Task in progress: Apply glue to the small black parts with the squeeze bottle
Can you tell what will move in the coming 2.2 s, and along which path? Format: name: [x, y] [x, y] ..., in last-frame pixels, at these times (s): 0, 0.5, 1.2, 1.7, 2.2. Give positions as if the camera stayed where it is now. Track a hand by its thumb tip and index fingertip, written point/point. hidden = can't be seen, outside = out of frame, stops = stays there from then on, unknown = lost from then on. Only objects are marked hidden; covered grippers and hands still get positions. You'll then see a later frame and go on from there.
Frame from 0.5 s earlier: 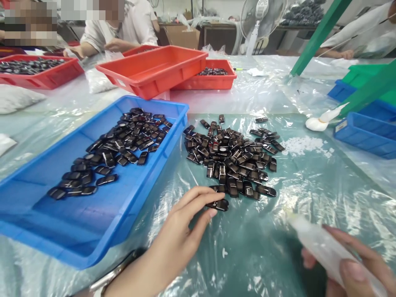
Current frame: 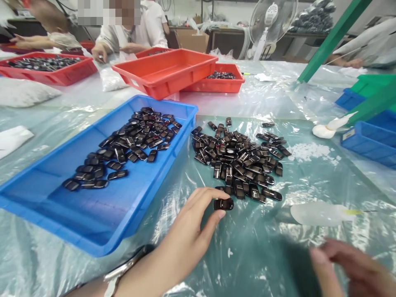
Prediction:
small glossy black part: [224, 204] [228, 215] [243, 233] hidden hidden
left hand: [220, 208]/[229, 200] [222, 216]/[236, 210] [235, 235]/[250, 230] unknown
right hand: [295, 241]/[307, 237] [240, 250]/[225, 250] [256, 231]/[252, 241] unknown

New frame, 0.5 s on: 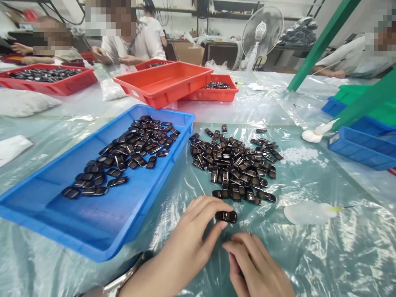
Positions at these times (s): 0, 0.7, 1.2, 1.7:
small glossy black part: [226, 217] [241, 233] hidden hidden
left hand: [220, 218]/[233, 212] [233, 236]/[247, 230] unknown
right hand: [239, 252]/[225, 252] [252, 230]/[249, 240] unknown

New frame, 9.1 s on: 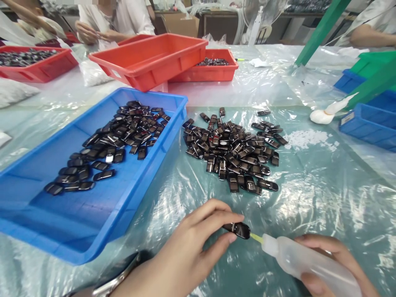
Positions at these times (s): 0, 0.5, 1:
small glossy black part: [238, 229] [223, 205] [216, 198]
left hand: [232, 234]/[248, 224] [220, 207]/[232, 199] [214, 199]/[225, 200]

